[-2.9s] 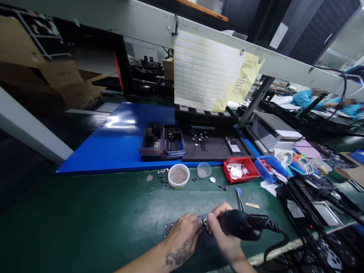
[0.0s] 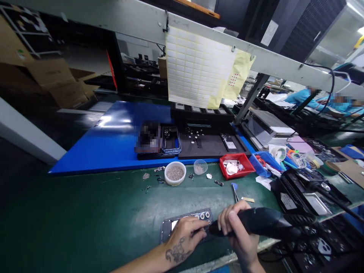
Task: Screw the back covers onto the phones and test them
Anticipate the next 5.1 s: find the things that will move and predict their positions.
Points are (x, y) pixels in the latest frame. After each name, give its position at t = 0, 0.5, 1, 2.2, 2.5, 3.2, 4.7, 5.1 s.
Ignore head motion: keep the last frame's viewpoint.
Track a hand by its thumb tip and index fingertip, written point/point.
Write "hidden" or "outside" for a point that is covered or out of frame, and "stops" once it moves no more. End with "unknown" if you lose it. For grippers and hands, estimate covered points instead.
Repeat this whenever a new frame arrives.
black electric screwdriver: (250, 222) (252, 221) (248, 230) (251, 224) (250, 224) (236, 239) (272, 231) (295, 249)
left hand: (205, 234)/(211, 227) (206, 227)/(206, 235) (209, 234)/(204, 240) (210, 241)/(206, 241) (209, 240)/(203, 243) (204, 242)/(201, 244) (204, 200)/(203, 203) (196, 175)/(197, 179)
right hand: (232, 211)/(234, 220) (231, 212)/(235, 218) (223, 218)/(228, 225) (231, 213)/(232, 224) (229, 216)/(231, 224) (208, 229)/(213, 235) (250, 219)/(251, 231) (270, 233)/(269, 242)

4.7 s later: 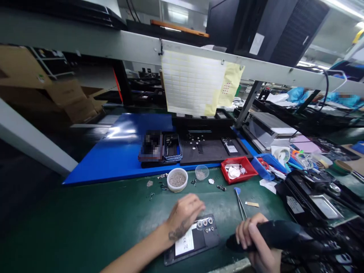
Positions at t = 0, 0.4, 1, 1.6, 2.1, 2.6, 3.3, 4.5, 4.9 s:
black electric screwdriver: (272, 235) (296, 254) (248, 218) (214, 196) (210, 197) (210, 198) (211, 199) (205, 201) (207, 198)
dark phone with exposed battery: (192, 240) (192, 240) (203, 231) (211, 228) stops
left hand: (205, 205)/(204, 208) (197, 180)/(198, 184) (184, 254)/(186, 224) (191, 239)/(193, 218) (190, 235)/(192, 218) (191, 236)/(193, 216) (189, 224)/(190, 225) (187, 224)/(187, 224) (184, 220)/(190, 220)
right hand: (250, 223)/(251, 235) (271, 238)/(270, 247) (225, 212)/(228, 215) (195, 194)/(200, 196) (193, 196)/(198, 198) unknown

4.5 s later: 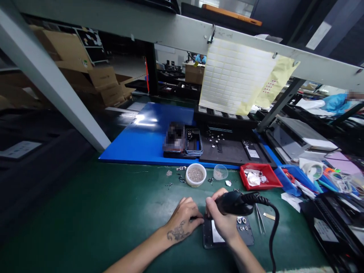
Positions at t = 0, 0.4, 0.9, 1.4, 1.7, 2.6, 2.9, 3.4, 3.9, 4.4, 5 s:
black electric screwdriver: (229, 203) (232, 201) (234, 200) (235, 201) (238, 202) (240, 217) (241, 221) (244, 225) (256, 222) (238, 213) (232, 218)
left hand: (203, 221)/(204, 221) (202, 216)/(207, 218) (203, 216)/(208, 216) (202, 216)/(208, 216) (203, 216)/(208, 217) (203, 215)/(206, 220) (203, 211)/(204, 218) (204, 220)/(209, 227) (207, 229)/(211, 226) (203, 227)/(204, 228) (204, 229)/(206, 230)
right hand: (208, 199)/(213, 203) (210, 197)/(215, 202) (214, 194)/(218, 198) (214, 196)/(218, 200) (218, 195)/(221, 199) unknown

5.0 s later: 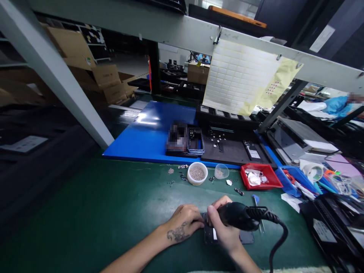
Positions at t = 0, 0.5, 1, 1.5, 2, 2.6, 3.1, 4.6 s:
black electric screwdriver: (233, 215) (245, 212) (246, 220) (244, 221) (243, 229) (247, 229) (248, 221) (253, 229)
left hand: (205, 226)/(206, 227) (206, 227)/(206, 226) (209, 228)/(210, 232) (212, 238)/(208, 236) (211, 234)/(207, 236) (211, 239)/(208, 237) (209, 239)/(209, 236) (211, 231)/(210, 236)
right hand: (210, 207)/(215, 212) (220, 203)/(224, 208) (223, 212)/(227, 217) (221, 213)/(225, 219) (217, 217)/(221, 224) (221, 217)/(225, 224) (224, 212)/(228, 218) (229, 218)/(232, 225)

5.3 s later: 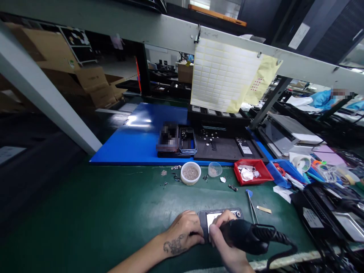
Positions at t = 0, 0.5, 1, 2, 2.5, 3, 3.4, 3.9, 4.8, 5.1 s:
black electric screwdriver: (240, 234) (238, 241) (246, 232) (235, 227) (233, 247) (243, 236) (253, 227) (295, 238) (303, 238) (292, 234)
left hand: (209, 240)/(204, 240) (204, 231)/(206, 236) (208, 240)/(205, 241) (203, 227)/(203, 233) (204, 229)/(203, 234) (205, 231)/(203, 236) (208, 237)/(206, 238) (208, 207)/(208, 209) (219, 246)/(226, 211) (206, 239)/(220, 212)

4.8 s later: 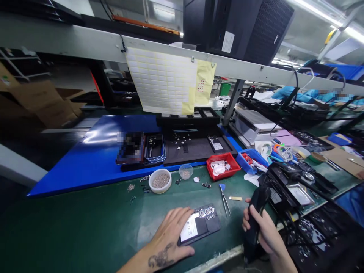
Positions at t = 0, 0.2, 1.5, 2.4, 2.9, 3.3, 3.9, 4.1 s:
black electric screwdriver: (255, 218) (251, 217) (208, 219) (213, 218) (224, 216) (245, 202) (248, 192) (247, 199)
dark phone with exposed battery: (195, 226) (190, 229) (178, 235) (176, 237) (175, 237) (175, 240) (179, 235) (176, 233)
left hand: (190, 249)/(194, 212) (178, 246)/(189, 215) (178, 249)/(182, 229) (183, 243)/(189, 229) (193, 231)/(199, 233) (174, 200)/(180, 201) (180, 251)/(180, 220) (170, 239)/(170, 209)
right hand: (251, 205)/(247, 201) (251, 203)/(244, 203) (234, 222)/(203, 212) (197, 215)/(203, 218) (210, 210)/(213, 215) (239, 193)/(244, 184) (241, 192)/(242, 182) (213, 219)/(206, 205)

